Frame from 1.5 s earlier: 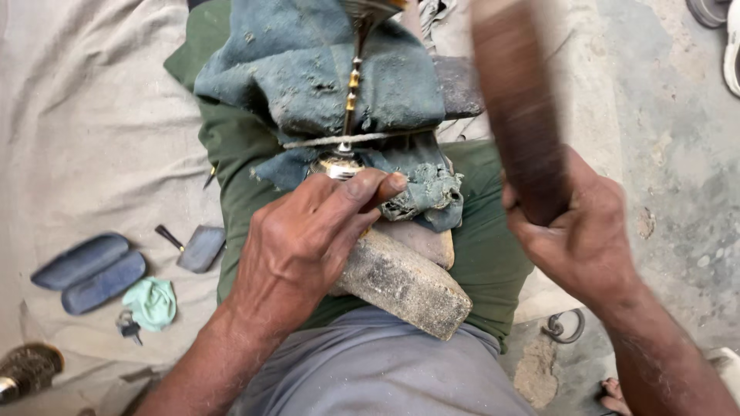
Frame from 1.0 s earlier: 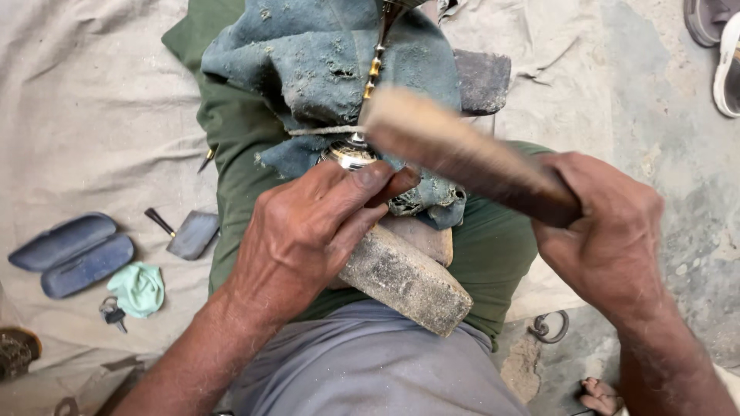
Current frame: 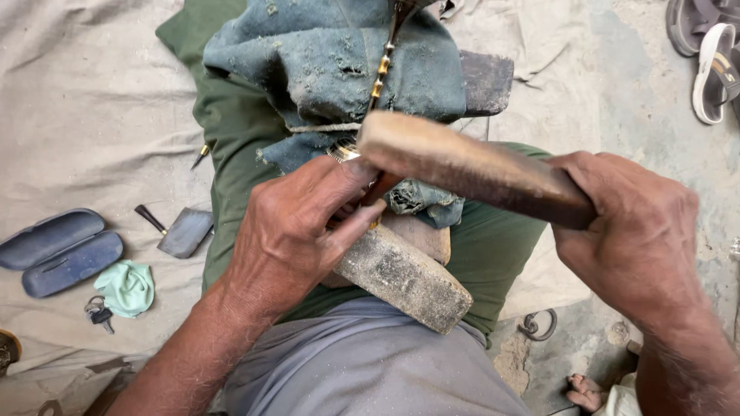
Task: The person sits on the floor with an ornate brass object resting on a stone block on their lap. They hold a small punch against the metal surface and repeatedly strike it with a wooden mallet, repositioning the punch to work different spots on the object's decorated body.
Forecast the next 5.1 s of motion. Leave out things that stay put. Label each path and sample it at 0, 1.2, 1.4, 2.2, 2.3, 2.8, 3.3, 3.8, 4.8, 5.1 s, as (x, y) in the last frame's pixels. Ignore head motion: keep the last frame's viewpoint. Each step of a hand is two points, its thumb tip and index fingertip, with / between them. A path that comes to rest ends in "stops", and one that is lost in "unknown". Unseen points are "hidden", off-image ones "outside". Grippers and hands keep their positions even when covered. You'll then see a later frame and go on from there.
dark wooden mallet stick: (474, 170) (566, 101) (586, 100) (486, 163) (491, 160) (578, 96) (521, 112) (528, 117) (603, 96) (517, 102)
small brown metal punch: (379, 188) (364, 180) (358, 181) (295, 131) (364, 117) (487, 112) (483, 112) (482, 114) (476, 114) (472, 116)
left hand: (378, 204)/(376, 158) (355, 209)/(353, 161) (353, 210)/(355, 160) (325, 168)/(298, 105) (376, 161)/(365, 96) (476, 147)/(494, 96) (467, 150)/(485, 97) (465, 150)/(485, 95) (459, 153)/(479, 96) (454, 154)/(469, 104)
right hand: (546, 198)/(545, 177) (529, 191)/(531, 168) (532, 192)/(538, 172) (483, 232)/(489, 217) (489, 229)/(493, 212) (558, 182)/(569, 157) (569, 175)/(568, 166) (574, 174)/(565, 159) (580, 162)/(588, 133) (574, 165)/(571, 150)

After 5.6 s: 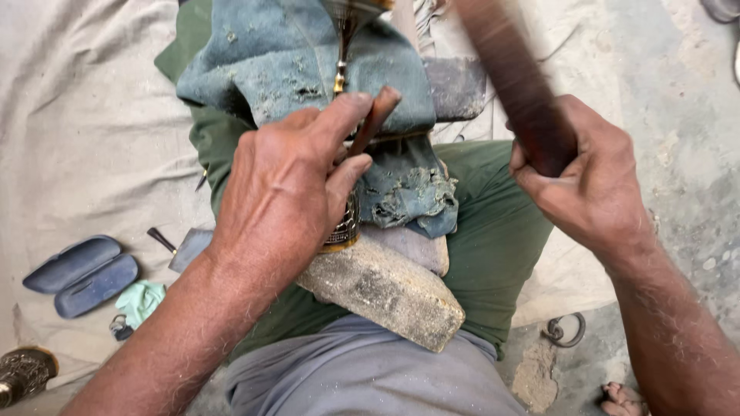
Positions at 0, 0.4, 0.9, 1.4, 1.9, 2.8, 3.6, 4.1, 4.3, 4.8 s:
dark wooden mallet stick: (517, 83) (524, 75) (576, 53) (463, 79) (476, 56) (579, 22) (522, 67) (611, 66) (631, 81) (371, 141)
small brown metal punch: (373, 121) (367, 125) (351, 117) (339, 115) (322, 112) (303, 103) (292, 100) (360, 114) (373, 117) (340, 207)
left hand: (374, 161)/(386, 89) (364, 167)/(366, 106) (347, 162)/(340, 94) (339, 161)/(336, 91) (324, 160)/(319, 89) (305, 157)/(295, 74) (309, 145)/(294, 67) (362, 157)/(352, 105) (361, 166)/(363, 107) (323, 223)/(330, 176)
right hand: (519, 159)/(521, 141) (521, 158)/(520, 123) (523, 148)/(528, 118) (509, 138)/(508, 128) (510, 141)/(509, 130) (498, 122)/(513, 81) (493, 178)/(500, 160) (511, 142)/(524, 126) (532, 141)/(554, 116) (420, 232)/(408, 201)

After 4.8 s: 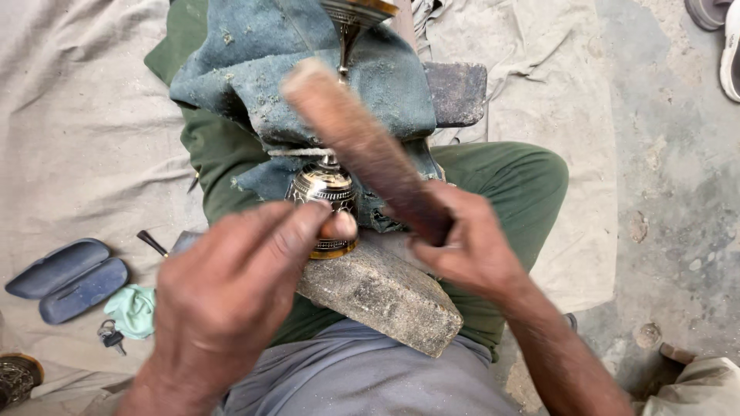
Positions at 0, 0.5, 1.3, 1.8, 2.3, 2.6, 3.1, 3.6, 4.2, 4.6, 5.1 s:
dark wooden mallet stick: (368, 153) (384, 177) (492, 198) (475, 204) (488, 184) (602, 174) (538, 164) (464, 192) (464, 205) (453, 211) (487, 171)
small brown metal punch: (338, 226) (255, 199) (394, 228) (398, 230) (396, 230) (394, 229) (389, 231) (374, 234) (352, 237) (332, 246) (325, 235)
left hand: (320, 243)/(328, 196) (270, 222)/(260, 193) (383, 254)/(401, 213) (386, 254)/(389, 214) (380, 255)/(392, 211) (378, 255)/(390, 214) (372, 254)/(377, 213) (363, 256)/(365, 218) (344, 256)/(338, 215) (334, 259)/(325, 221) (325, 260)/(322, 220)
right hand: (418, 244)/(406, 213) (411, 254)/(399, 219) (531, 255)/(539, 232) (535, 243)/(532, 226) (535, 244)/(540, 217) (524, 245)/(538, 216) (523, 241)/(529, 221) (520, 235)/(522, 213) (537, 235)/(533, 215) (514, 228)/(513, 209) (520, 240)/(527, 229)

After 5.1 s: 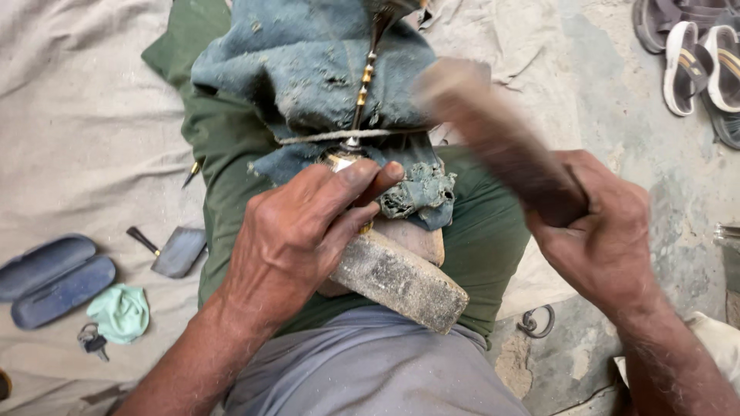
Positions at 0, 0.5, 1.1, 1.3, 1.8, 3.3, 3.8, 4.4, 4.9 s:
dark wooden mallet stick: (503, 141) (525, 103) (507, 104) (465, 124) (473, 128) (438, 155) (421, 126) (419, 146) (425, 84)
small brown metal punch: (380, 183) (371, 181) (355, 188) (351, 185) (341, 184) (314, 177) (308, 172) (305, 174) (295, 169)
left hand: (377, 208)/(380, 167) (363, 212)/(364, 171) (357, 214)/(352, 169) (354, 213)/(349, 164) (345, 211)/(335, 159) (326, 204)/(306, 152) (319, 207)/(302, 154) (312, 200)/(297, 145) (309, 205)/(293, 147)
right hand: (532, 200)/(539, 190) (521, 187)/(529, 170) (513, 185)/(523, 166) (512, 193)/(520, 158) (526, 196)/(533, 170) (549, 186)/(545, 162) (530, 169)/(525, 130) (526, 152)/(510, 124) (525, 155)/(533, 122)

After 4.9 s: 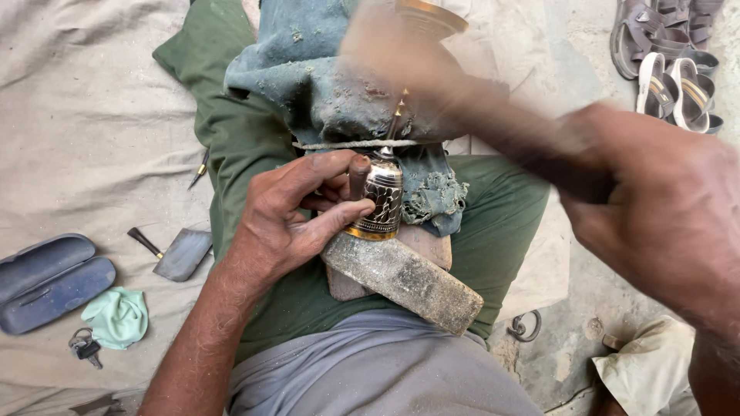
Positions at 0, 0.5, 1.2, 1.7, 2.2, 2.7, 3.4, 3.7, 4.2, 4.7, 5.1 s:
dark wooden mallet stick: (474, 106) (505, 113) (530, 195) (594, 147) (552, 195) (615, 249) (614, 188) (535, 165) (579, 126) (550, 147) (683, 173)
small brown metal punch: (357, 179) (285, 172) (388, 194) (447, 190) (450, 193) (467, 224) (388, 174) (416, 178) stops
left hand: (367, 213)/(360, 158) (316, 188)/(284, 154) (402, 213)/(391, 176) (434, 211)/(447, 169) (427, 217)/(446, 177) (424, 228)/(474, 217) (401, 207)/(390, 158) (412, 205)/(409, 158) (411, 203)/(408, 156) (412, 206)/(411, 157) (411, 206)/(415, 160)
right hand: (565, 174)/(574, 145) (530, 178)/(545, 167) (456, 227)/(466, 220) (533, 231)/(543, 218) (528, 238)/(547, 227) (515, 247)/(530, 248) (548, 238)/(566, 181) (581, 217)/(590, 167) (590, 198)/(599, 184) (590, 204)/(599, 161) (610, 203)/(632, 157)

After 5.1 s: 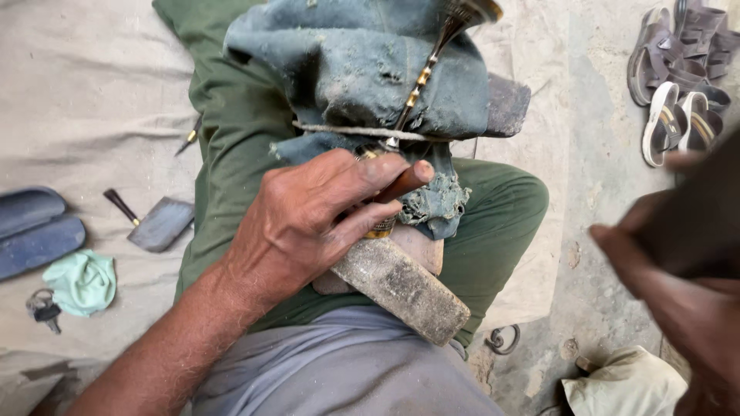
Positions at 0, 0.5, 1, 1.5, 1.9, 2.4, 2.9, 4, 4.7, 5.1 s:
dark wooden mallet stick: (694, 214) (714, 184) (559, 308) (514, 244) (579, 176) (591, 139) (553, 145) (578, 132) (598, 113) (546, 109)
small brown metal punch: (405, 183) (405, 189) (220, 193) (379, 159) (464, 126) (479, 134) (483, 135) (476, 134) (467, 130) (467, 124)
left hand: (392, 211)/(402, 161) (395, 218)/(410, 174) (240, 204)/(222, 179) (392, 194)/(385, 146) (463, 166)/(476, 105) (463, 164)/(481, 108) (467, 167)/(488, 117) (460, 169)/(480, 114) (446, 163)/(463, 109) (454, 159)/(471, 100)
right hand: (609, 236)/(640, 189) (579, 253)/(614, 223) (509, 294)/(540, 287) (471, 283)/(481, 273) (508, 239)/(519, 220) (538, 201)/(546, 178) (535, 203)/(537, 184) (544, 195)/(550, 175) (554, 176)/(560, 157) (553, 178)/(557, 162)

